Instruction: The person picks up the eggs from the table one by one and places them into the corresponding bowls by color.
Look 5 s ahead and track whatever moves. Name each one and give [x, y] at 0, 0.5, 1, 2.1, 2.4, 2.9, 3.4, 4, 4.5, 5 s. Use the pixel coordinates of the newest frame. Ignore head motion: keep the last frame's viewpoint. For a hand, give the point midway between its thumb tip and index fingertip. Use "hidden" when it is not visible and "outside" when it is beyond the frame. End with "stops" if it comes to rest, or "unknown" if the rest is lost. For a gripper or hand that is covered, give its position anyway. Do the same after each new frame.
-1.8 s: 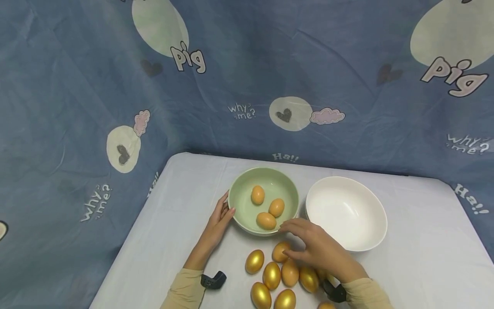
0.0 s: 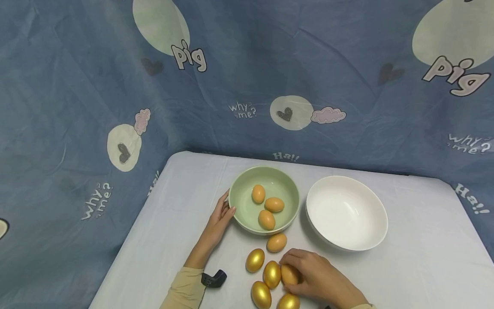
brown egg: [289, 275] [289, 272] [289, 264] [280, 241] [276, 236] [267, 223] [263, 210] [254, 196] [250, 191] [247, 190]
right hand: [276, 277] [275, 274] [275, 263] [265, 241] [262, 236] [254, 223] [251, 210] [242, 195] [239, 191] [237, 194]

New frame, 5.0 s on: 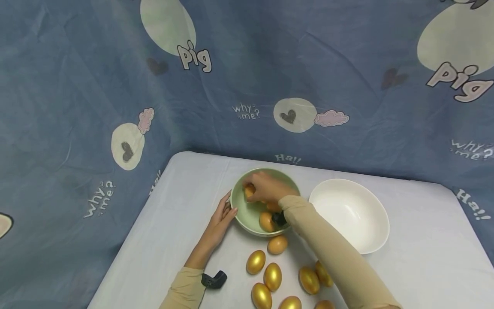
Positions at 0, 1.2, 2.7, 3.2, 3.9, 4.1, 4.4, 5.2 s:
brown egg: [278, 245] [278, 245] [278, 245] [278, 245] [277, 249] [284, 252] stops
right hand: [239, 195] [242, 192] [271, 233] [273, 247] [269, 256] [271, 259] [272, 256] [271, 253]

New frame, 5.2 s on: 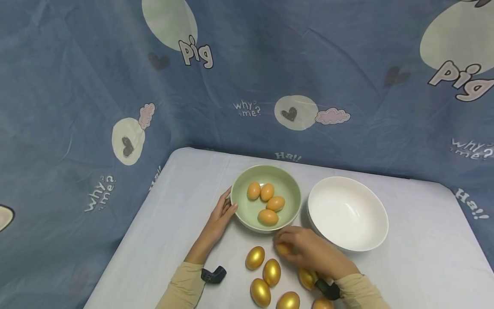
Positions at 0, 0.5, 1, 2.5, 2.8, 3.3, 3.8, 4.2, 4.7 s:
brown egg: [284, 248] [282, 245] [277, 238] [264, 188] [261, 185] [260, 185] [258, 188] stops
right hand: [270, 250] [269, 247] [266, 241] [253, 187] [250, 184] [248, 185] [247, 188] [251, 187] [256, 191]

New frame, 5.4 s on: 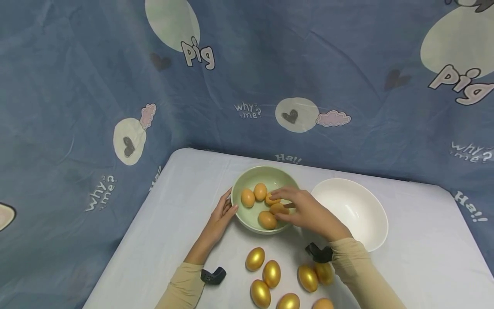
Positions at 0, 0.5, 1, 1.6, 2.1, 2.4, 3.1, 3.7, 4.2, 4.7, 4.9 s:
brown egg: [323, 305] [323, 305] [323, 305] [323, 305] outside outside outside [325, 303] [326, 285] [318, 265] [315, 256]
right hand: [264, 208] [277, 229] [292, 258] [305, 290] [306, 306] [302, 306] [303, 305] [309, 298] [311, 281] [303, 262] [299, 254]

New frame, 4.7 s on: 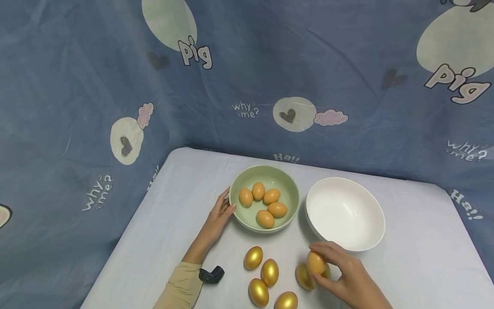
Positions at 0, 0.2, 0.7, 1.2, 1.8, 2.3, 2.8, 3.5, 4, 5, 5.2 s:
brown egg: [316, 264] [312, 255] [300, 235] [292, 214] [279, 198] [272, 187] [267, 184] [262, 186] stops
right hand: [301, 261] [297, 253] [285, 234] [278, 214] [266, 196] [258, 187] [255, 182] [251, 187] [250, 188] [265, 194] [273, 203]

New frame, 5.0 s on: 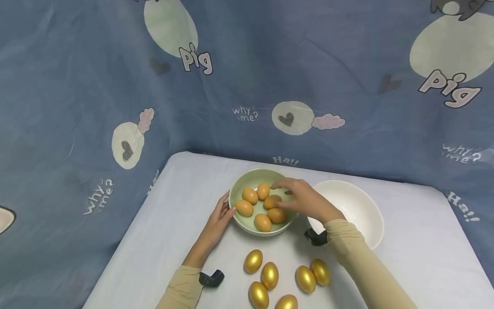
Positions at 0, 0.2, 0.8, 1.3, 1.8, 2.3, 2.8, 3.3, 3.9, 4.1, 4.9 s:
shiny gold egg: [253, 261] [253, 261] [253, 261] [253, 261] [256, 262] [257, 261] [264, 257] [285, 254] [306, 238] [311, 233] [344, 214]
left hand: [227, 198] [226, 199] [231, 231] [247, 253] [253, 262] [253, 262] [260, 256] [279, 253] [300, 238] [305, 233] [338, 213]
right hand: [264, 197] [273, 206] [329, 222] [371, 219] stops

